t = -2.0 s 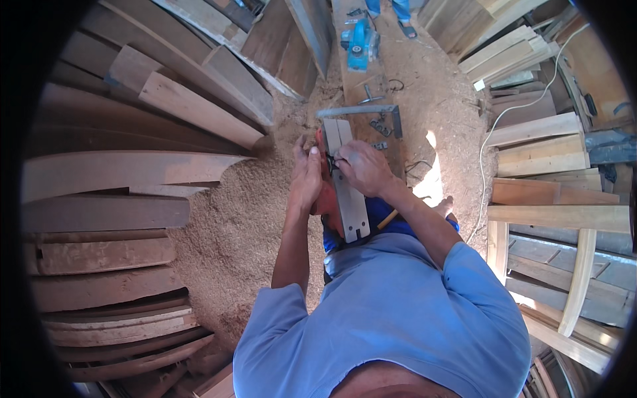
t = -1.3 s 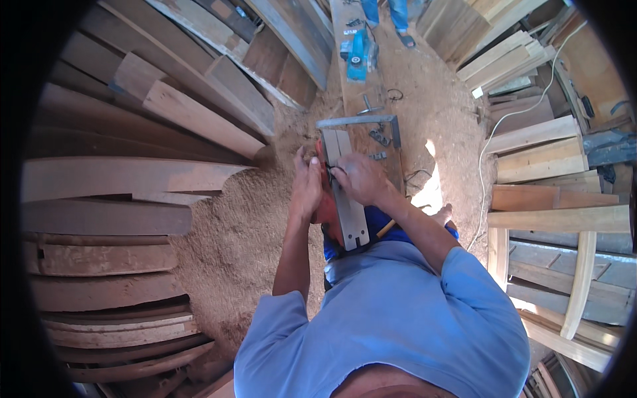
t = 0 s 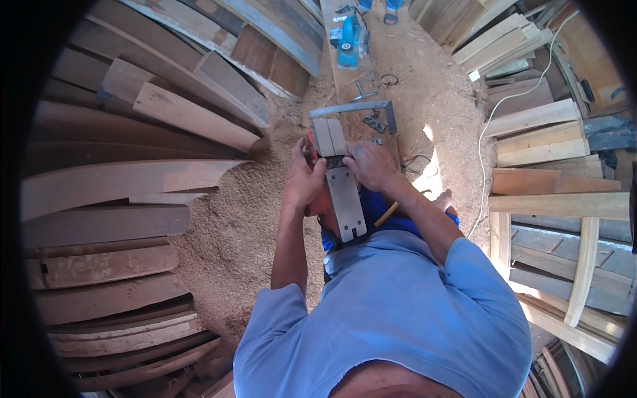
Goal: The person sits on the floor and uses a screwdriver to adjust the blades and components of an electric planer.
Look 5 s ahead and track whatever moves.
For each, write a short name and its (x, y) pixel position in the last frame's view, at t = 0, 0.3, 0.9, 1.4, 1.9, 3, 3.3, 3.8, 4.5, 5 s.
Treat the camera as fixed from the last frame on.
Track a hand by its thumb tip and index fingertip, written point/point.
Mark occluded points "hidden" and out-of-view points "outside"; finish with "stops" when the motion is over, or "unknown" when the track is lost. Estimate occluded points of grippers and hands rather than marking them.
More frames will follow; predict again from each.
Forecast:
steel try square with dark handle: (363, 105) (363, 105) (363, 105) (363, 105) (363, 105) (363, 105) (362, 104) (365, 112) (369, 85) (473, 98)
right hand: (348, 159)/(351, 154) (344, 161)/(344, 156) (336, 162)/(340, 158) (349, 163)/(349, 159) (340, 162)/(342, 155) (423, 161)/(418, 159) (384, 116)/(387, 113) (389, 126)/(396, 123) (397, 113)/(397, 111) (464, 123)/(455, 109)

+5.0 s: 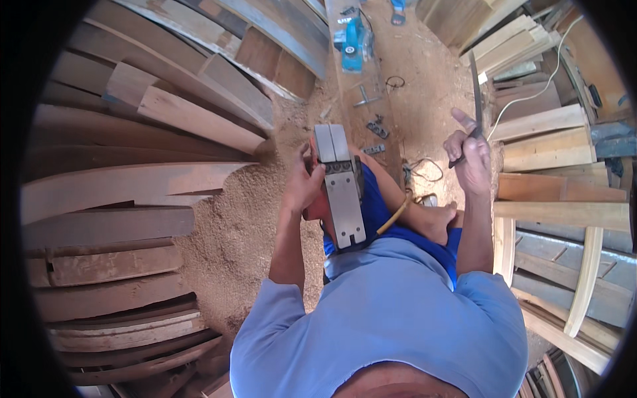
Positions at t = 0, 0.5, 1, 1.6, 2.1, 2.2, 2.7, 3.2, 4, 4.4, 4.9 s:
red electric planer with silver sole: (338, 185) (337, 187) (336, 186) (334, 186) (328, 160) (325, 163) (326, 162) (327, 160) (331, 159) stops
steel try square with dark handle: (478, 107) (454, 198) (433, 174) (414, 176) (404, 144) (403, 149) (433, 160) (398, 202) (317, 219) stops
left hand: (323, 166)/(307, 146) (321, 170)/(307, 146) (307, 157)/(299, 147) (305, 180)/(304, 164) (297, 159)/(296, 140) (298, 160)/(302, 140) (302, 128)/(312, 133) (296, 129)/(313, 138) (305, 127)/(317, 135) (301, 124)/(318, 128) (302, 125)/(318, 129)
right hand: (467, 133)/(459, 118) (395, 187)/(397, 170) (416, 189)/(409, 191) (361, 193)/(361, 187) (357, 169)/(356, 171) (366, 177)/(369, 182) (422, 189)/(428, 184) (394, 208)/(390, 211) (316, 260)/(314, 254) (318, 256)/(315, 250) (318, 253)/(315, 248)

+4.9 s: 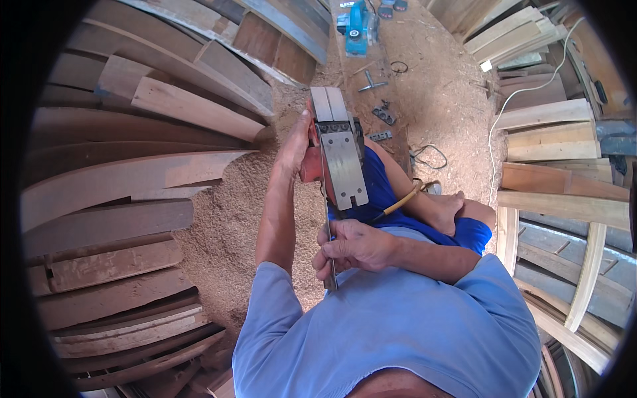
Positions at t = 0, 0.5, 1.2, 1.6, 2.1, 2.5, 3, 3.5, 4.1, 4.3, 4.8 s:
steel try square with dark handle: (325, 209) (327, 208) (326, 208) (325, 208) (336, 206) (399, 148) (397, 159) (412, 162) (328, 207) stops
left hand: (304, 112)/(321, 115) (303, 112)/(322, 115) (303, 111)/(322, 116) (303, 111)/(322, 115) (306, 117)/(319, 123) (312, 128)/(313, 129) (315, 129)/(317, 129) (311, 132)/(317, 132) (315, 122)/(319, 125) (309, 120)/(317, 124) (305, 115)/(318, 124)
right hand: (325, 248)/(321, 243) (326, 242)/(322, 240) (326, 243)/(322, 240) (325, 244)/(321, 240) (342, 248)/(331, 241) (428, 185)/(422, 160) (428, 186)/(419, 164) (411, 205)/(404, 194) (325, 239)/(327, 239) (322, 237)/(323, 239) (323, 234)/(323, 237)

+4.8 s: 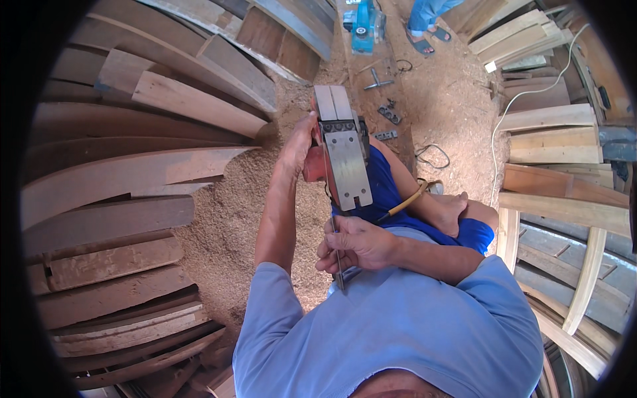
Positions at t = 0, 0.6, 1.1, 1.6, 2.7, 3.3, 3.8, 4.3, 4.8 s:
red electric planer with silver sole: (341, 146) (342, 146) (343, 146) (338, 147) (337, 153) (336, 152) (324, 143) stops
steel try square with dark handle: (331, 209) (334, 206) (334, 207) (397, 188) (373, 117) (380, 145) stops
left hand: (312, 112)/(324, 122) (310, 111)/(327, 120) (311, 110)/(330, 116) (321, 122)/(322, 125) (322, 132)/(319, 126) (321, 131)/(319, 130) (311, 126)/(311, 122) (312, 117)/(312, 114) (308, 118)/(306, 117)
right hand: (329, 234)/(328, 237) (329, 229)/(325, 235) (330, 228)/(326, 234) (393, 198)/(382, 186) (381, 140)/(390, 132) (397, 145)/(398, 141) (513, 173)/(528, 176) (492, 210)/(495, 214) (467, 206)/(481, 212)

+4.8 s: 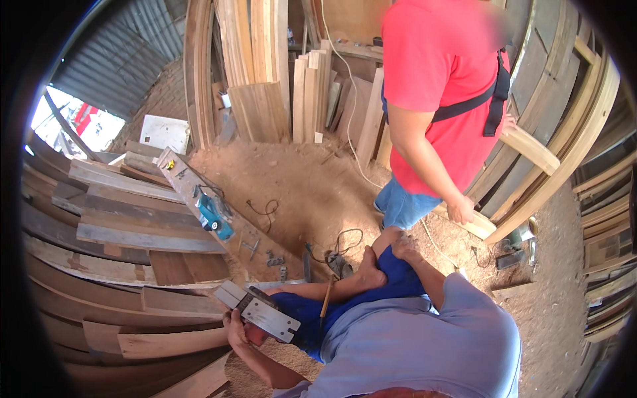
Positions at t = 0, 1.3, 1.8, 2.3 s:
right hand: (390, 243)/(403, 232) (416, 228)/(424, 219) (386, 250)/(399, 230) (386, 246)/(399, 227)

